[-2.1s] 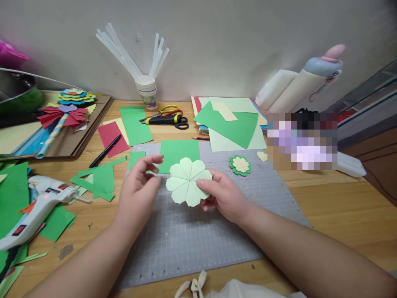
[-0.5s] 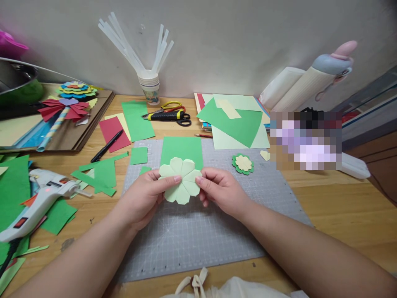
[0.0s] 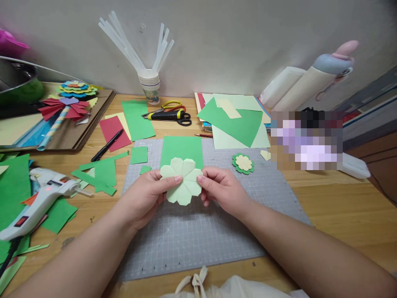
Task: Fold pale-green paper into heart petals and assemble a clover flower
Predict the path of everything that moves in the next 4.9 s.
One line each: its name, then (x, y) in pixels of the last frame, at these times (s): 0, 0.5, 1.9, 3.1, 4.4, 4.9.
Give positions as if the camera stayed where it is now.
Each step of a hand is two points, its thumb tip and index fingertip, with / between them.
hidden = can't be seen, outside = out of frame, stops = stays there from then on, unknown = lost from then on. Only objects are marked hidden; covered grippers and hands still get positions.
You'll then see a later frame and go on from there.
pale-green paper clover flower: (182, 180) (181, 179) (185, 189) (185, 178) (191, 180) (191, 179)
left hand: (188, 178)/(193, 175) (187, 176)/(191, 176) (193, 185)/(190, 187) (190, 177)/(189, 183) (188, 178)/(184, 181) (187, 175)/(179, 183)
right hand: (195, 176)/(203, 189) (193, 179)/(200, 192) (188, 185)/(192, 190) (201, 167)/(205, 179) (191, 177)/(194, 185) (192, 178)/(195, 186)

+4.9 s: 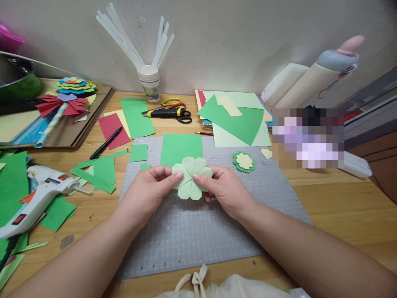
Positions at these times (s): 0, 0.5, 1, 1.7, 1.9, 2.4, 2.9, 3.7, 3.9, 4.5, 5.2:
pale-green paper clover flower: (191, 177) (191, 178) (189, 181) (191, 182) (196, 174) (196, 174) (194, 208) (192, 212) (194, 210) (190, 193) (189, 186)
left hand: (187, 173)/(178, 182) (188, 173)/(178, 182) (191, 177)/(192, 178) (194, 179)/(191, 182) (195, 177)/(190, 182) (196, 185)/(185, 195) (191, 183)/(189, 200) (197, 205)/(197, 204) (198, 204)/(200, 201) (192, 192)/(193, 192) (192, 187)/(189, 186)
right hand: (192, 176)/(195, 185) (191, 177)/(196, 186) (190, 181)/(195, 190) (188, 183)/(193, 189) (194, 174)/(197, 180) (195, 173)/(195, 176) (204, 197)/(197, 205) (201, 203)/(193, 213) (204, 206)/(192, 206) (211, 185)/(196, 179) (189, 187)/(192, 192)

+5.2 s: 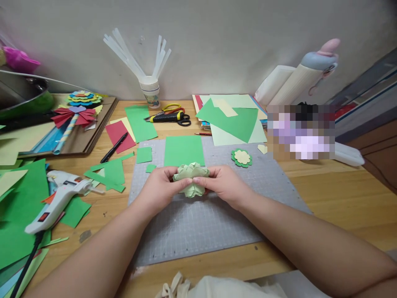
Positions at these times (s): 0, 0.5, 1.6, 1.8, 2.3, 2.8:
pale-green paper clover flower: (192, 180) (192, 180) (202, 162) stops
white hot glue gun: (61, 197) (61, 197) (61, 197) (61, 197) (61, 196) (91, 229)
small green paper square: (151, 168) (151, 168) (145, 167) (180, 208) stops
left hand: (195, 180)/(192, 180) (200, 180)/(192, 170) (153, 170)/(146, 173) (180, 208)/(174, 206) (79, 196)/(63, 210) (101, 241)/(110, 230)
right hand: (192, 180)/(195, 185) (191, 180)/(194, 184) (203, 161)/(198, 162) stops

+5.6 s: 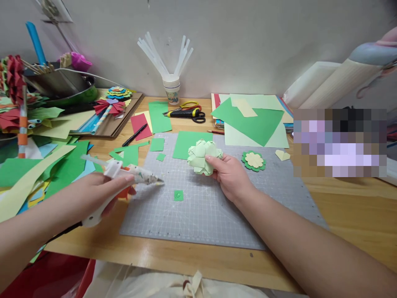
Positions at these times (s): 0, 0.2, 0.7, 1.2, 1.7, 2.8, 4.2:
pale-green paper clover flower: (204, 157) (204, 157) (203, 157) (204, 156) (203, 156) (189, 210) (188, 213)
small green paper square: (179, 195) (179, 195) (179, 195) (179, 195) (179, 196) (173, 189) (173, 190)
right hand: (204, 155)/(201, 157) (204, 155)/(202, 158) (204, 154)/(200, 157) (204, 154)/(201, 156) (204, 155)/(201, 155) (198, 207)/(199, 213) (198, 209)/(196, 216)

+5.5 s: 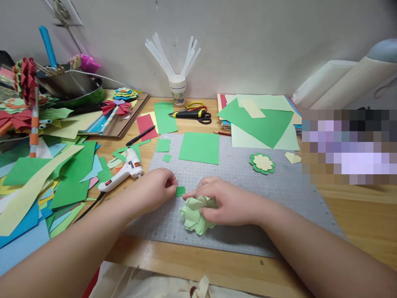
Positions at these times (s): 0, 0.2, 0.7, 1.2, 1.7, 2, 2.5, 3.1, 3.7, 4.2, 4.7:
pale-green paper clover flower: (198, 214) (200, 192) (203, 185) (203, 186) (202, 185) (202, 185) (200, 178) (206, 169) (196, 177) (200, 190) (200, 188)
small green paper square: (181, 191) (173, 178) (196, 182) (199, 181) (200, 180) (200, 180) (200, 177) (208, 168) (196, 179) hidden hidden
left hand: (173, 189)/(174, 192) (168, 179)/(167, 183) (185, 186)/(186, 191) (193, 189)/(195, 192) (195, 190)/(201, 183) (195, 192)/(203, 185) (181, 176)/(179, 159) (170, 159)/(176, 157) (187, 175)/(184, 176) (170, 190)/(187, 194) (171, 190)/(186, 193)
right hand: (207, 213)/(204, 218) (200, 193)/(197, 192) (201, 186)/(193, 185) (202, 183)/(193, 182) (202, 182)/(197, 183) (203, 178)/(196, 180) (200, 173)/(193, 175) (207, 163)/(203, 165) (198, 178)/(195, 177) (202, 191)/(198, 169) (206, 188)/(199, 170)

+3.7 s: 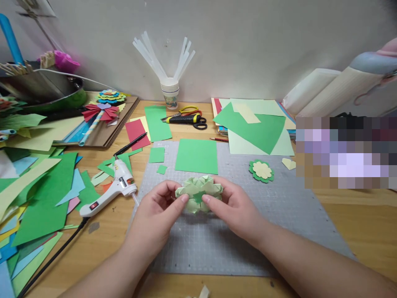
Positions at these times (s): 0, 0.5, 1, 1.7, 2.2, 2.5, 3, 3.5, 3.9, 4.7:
pale-green paper clover flower: (198, 195) (208, 217) (208, 216) (199, 198) (197, 199) (198, 200) (200, 202) (206, 191) (203, 185) (197, 209)
small green paper square: (198, 197) hidden hidden (197, 204) (198, 201) (199, 201) (201, 201) (207, 190) (203, 184) (197, 208)
left hand: (189, 193)/(185, 194) (171, 217)/(194, 224) (172, 216)/(192, 223) (188, 200)/(191, 202) (191, 195)/(193, 201) (192, 195)/(191, 204) (189, 194)/(190, 211) (158, 176)/(162, 172) (163, 170)/(166, 167) (202, 194)/(195, 192)
right hand: (202, 196)/(198, 195) (209, 215)/(207, 196) (214, 213)/(210, 199) (203, 202)/(203, 179) (198, 199)/(198, 176) (197, 200)/(197, 178) (197, 199)/(198, 178) (205, 187)/(211, 164) (206, 181)/(208, 162) (205, 204)/(194, 174)

